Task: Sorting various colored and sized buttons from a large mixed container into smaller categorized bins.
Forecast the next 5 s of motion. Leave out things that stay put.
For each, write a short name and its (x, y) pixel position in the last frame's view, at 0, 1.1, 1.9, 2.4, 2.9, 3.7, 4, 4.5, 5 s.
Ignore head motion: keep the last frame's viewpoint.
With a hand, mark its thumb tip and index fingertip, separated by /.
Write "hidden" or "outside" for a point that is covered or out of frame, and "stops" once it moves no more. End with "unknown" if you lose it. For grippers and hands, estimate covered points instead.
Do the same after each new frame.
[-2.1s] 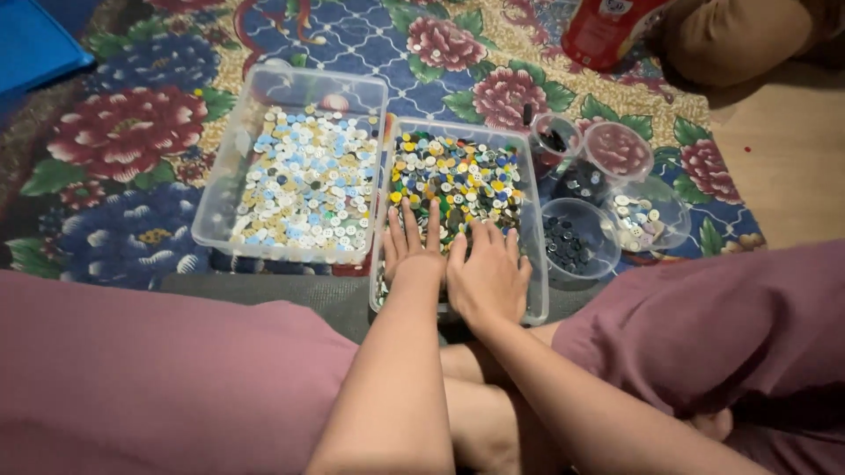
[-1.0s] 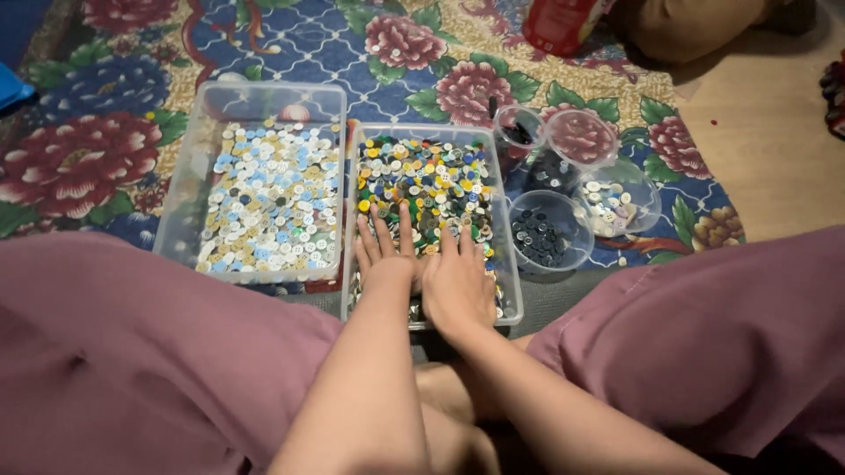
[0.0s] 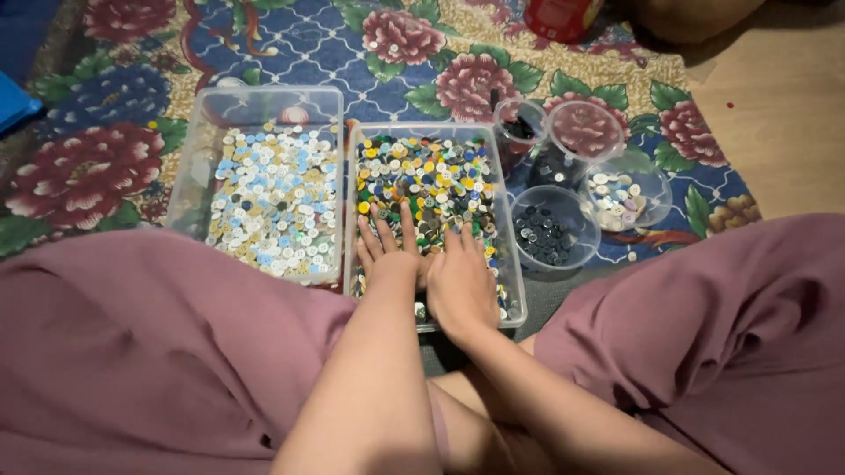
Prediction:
left hand: (411, 244)/(401, 202) (431, 255)/(402, 206) (433, 254)/(401, 203) (436, 252)/(404, 204) (437, 253)/(406, 205) (433, 249)/(403, 201) (434, 235)/(414, 213) (415, 208)/(426, 200) (397, 218)/(404, 200)
right hand: (447, 256)/(448, 235) (473, 341)/(462, 308) (711, 312)/(717, 284) (601, 447)/(589, 428) (615, 461)/(604, 444) (621, 453)/(626, 429) (607, 440)/(629, 419) (548, 288)/(550, 293) (458, 227)/(465, 202)

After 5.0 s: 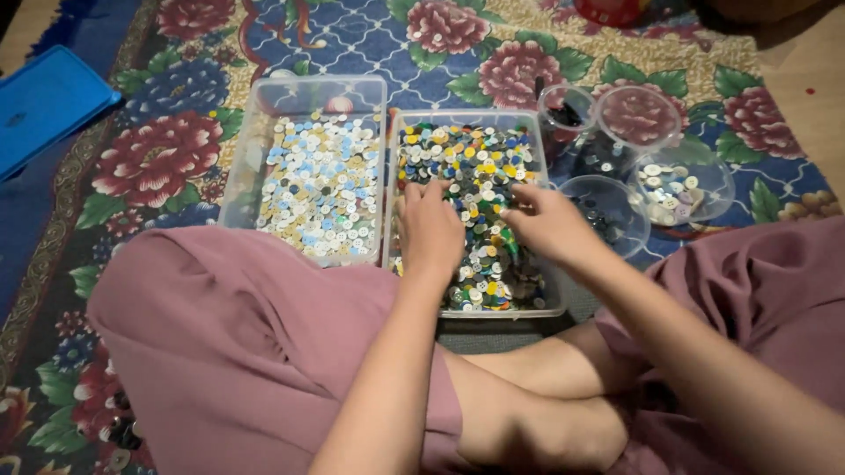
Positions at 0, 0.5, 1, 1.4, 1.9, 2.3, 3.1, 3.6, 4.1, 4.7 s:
left hand: (440, 207)/(447, 190) (429, 213)/(432, 192) (464, 194)/(465, 198) (447, 217)/(449, 172) (450, 218)/(448, 187) (456, 189)/(434, 191) (437, 210)/(419, 168) (433, 198)/(437, 175) (445, 187)/(425, 169) (468, 233)/(451, 207)
right hand: (502, 218)/(510, 193) (498, 234)/(512, 189) (488, 217)/(491, 192) (576, 187)/(573, 189) (494, 224)/(506, 195) (485, 207)/(470, 212) (471, 191)/(486, 163) (489, 198)/(488, 180) (449, 236)/(444, 219) (492, 246)/(527, 224)

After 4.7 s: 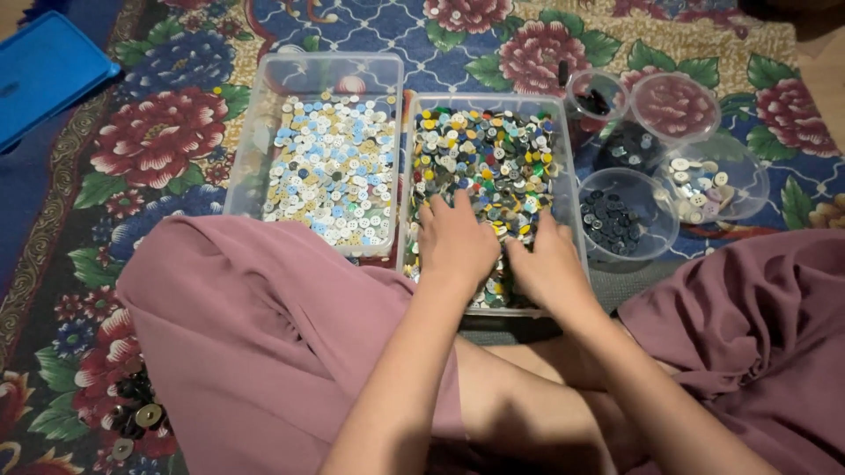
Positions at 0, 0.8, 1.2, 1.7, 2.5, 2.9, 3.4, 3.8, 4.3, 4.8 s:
left hand: (481, 228)/(462, 199) (437, 197)/(438, 154) (455, 214)/(453, 192) (484, 230)/(469, 234) (470, 197)/(481, 179) (487, 184)/(488, 174) (496, 166)/(497, 155) (493, 157)/(489, 163) (466, 173)/(468, 167) (499, 184)/(504, 174)
right hand: (505, 242)/(542, 217) (537, 218)/(540, 190) (517, 243)/(520, 232) (511, 233)/(512, 239) (536, 221)/(537, 189) (511, 212)/(521, 199) (511, 209)/(517, 208) (524, 183)/(518, 178) (514, 187)/(510, 179) (509, 187)/(513, 179)

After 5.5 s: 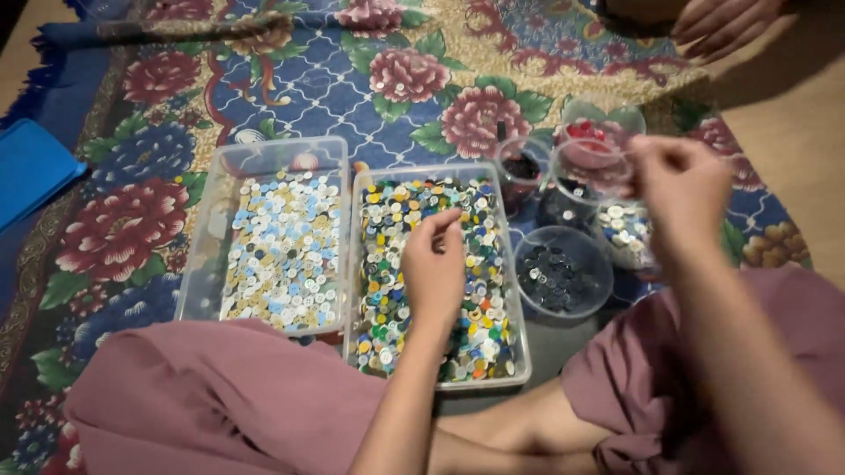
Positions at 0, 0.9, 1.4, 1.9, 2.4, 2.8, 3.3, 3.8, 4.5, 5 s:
clear plastic cup of red buttons: (598, 135) (604, 139) (626, 178) (621, 175) (634, 168) (635, 168) (633, 176) stops
left hand: (455, 230)/(460, 214) (413, 252)/(423, 236) (405, 270)/(418, 250) (411, 273)/(426, 257) (414, 274)/(431, 260) (416, 278)/(433, 264) (409, 277)/(423, 261) (413, 294)/(399, 257) (399, 290)/(399, 261) (430, 300)/(438, 287)
right hand: (637, 149)/(639, 148) (619, 176)/(629, 161) (612, 210)/(633, 215) (626, 202)/(639, 192) (648, 205)/(645, 190) (643, 199)/(645, 186) (630, 225)/(630, 217) (514, 257)/(502, 243) (481, 285)/(476, 240) (484, 291)/(485, 271)

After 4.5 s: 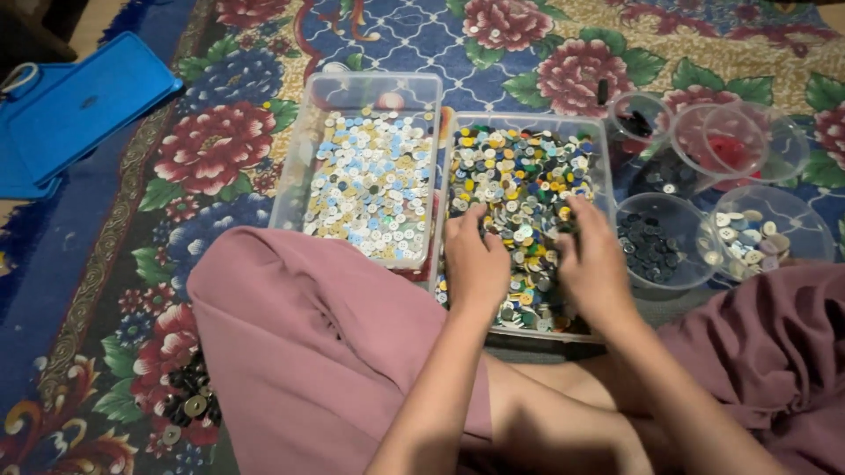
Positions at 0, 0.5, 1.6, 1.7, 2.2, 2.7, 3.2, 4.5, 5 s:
left hand: (485, 235)/(483, 209) (511, 250)/(521, 239) (522, 252)/(518, 246) (520, 249)/(517, 248) (519, 247)/(517, 246) (518, 227)/(520, 236) (515, 227)/(515, 231) (496, 233)/(508, 223) (506, 255)/(509, 249)
right hand: (565, 243)/(566, 197) (559, 254)/(561, 234) (608, 219)/(593, 215) (598, 228)/(599, 201) (552, 246)/(558, 245) (590, 230)/(583, 212) (547, 261)/(543, 250) (547, 259)/(534, 246) (533, 256)/(531, 247)

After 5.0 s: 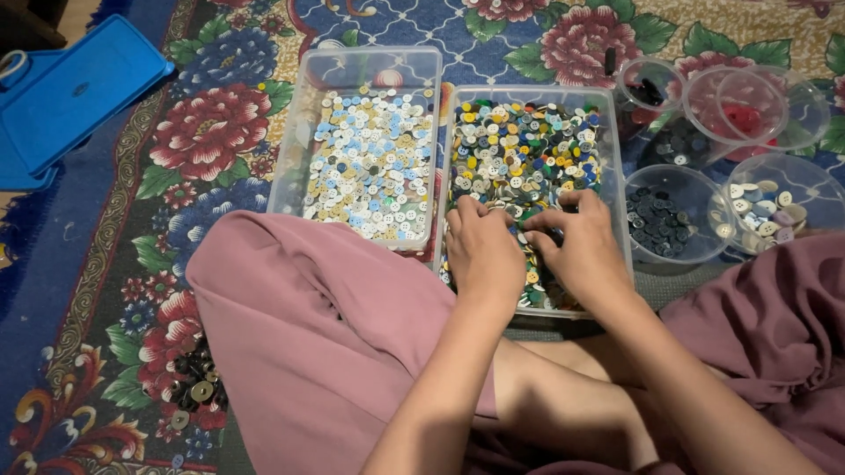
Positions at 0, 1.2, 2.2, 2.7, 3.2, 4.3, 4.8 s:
small dark button: (519, 231) (721, 125) hidden hidden hidden hidden hidden
left hand: (505, 237)/(508, 231) (500, 233)/(507, 225) (507, 235)/(500, 218) (491, 217)/(499, 191) (493, 217)/(514, 197) (519, 241)/(514, 230) (536, 215)/(540, 219)
right hand: (532, 238)/(530, 229) (727, 134)/(729, 128) (611, 196)/(609, 171) (514, 255)/(514, 219) (530, 299)/(511, 313) (553, 218)/(551, 214) (550, 225)/(541, 215)

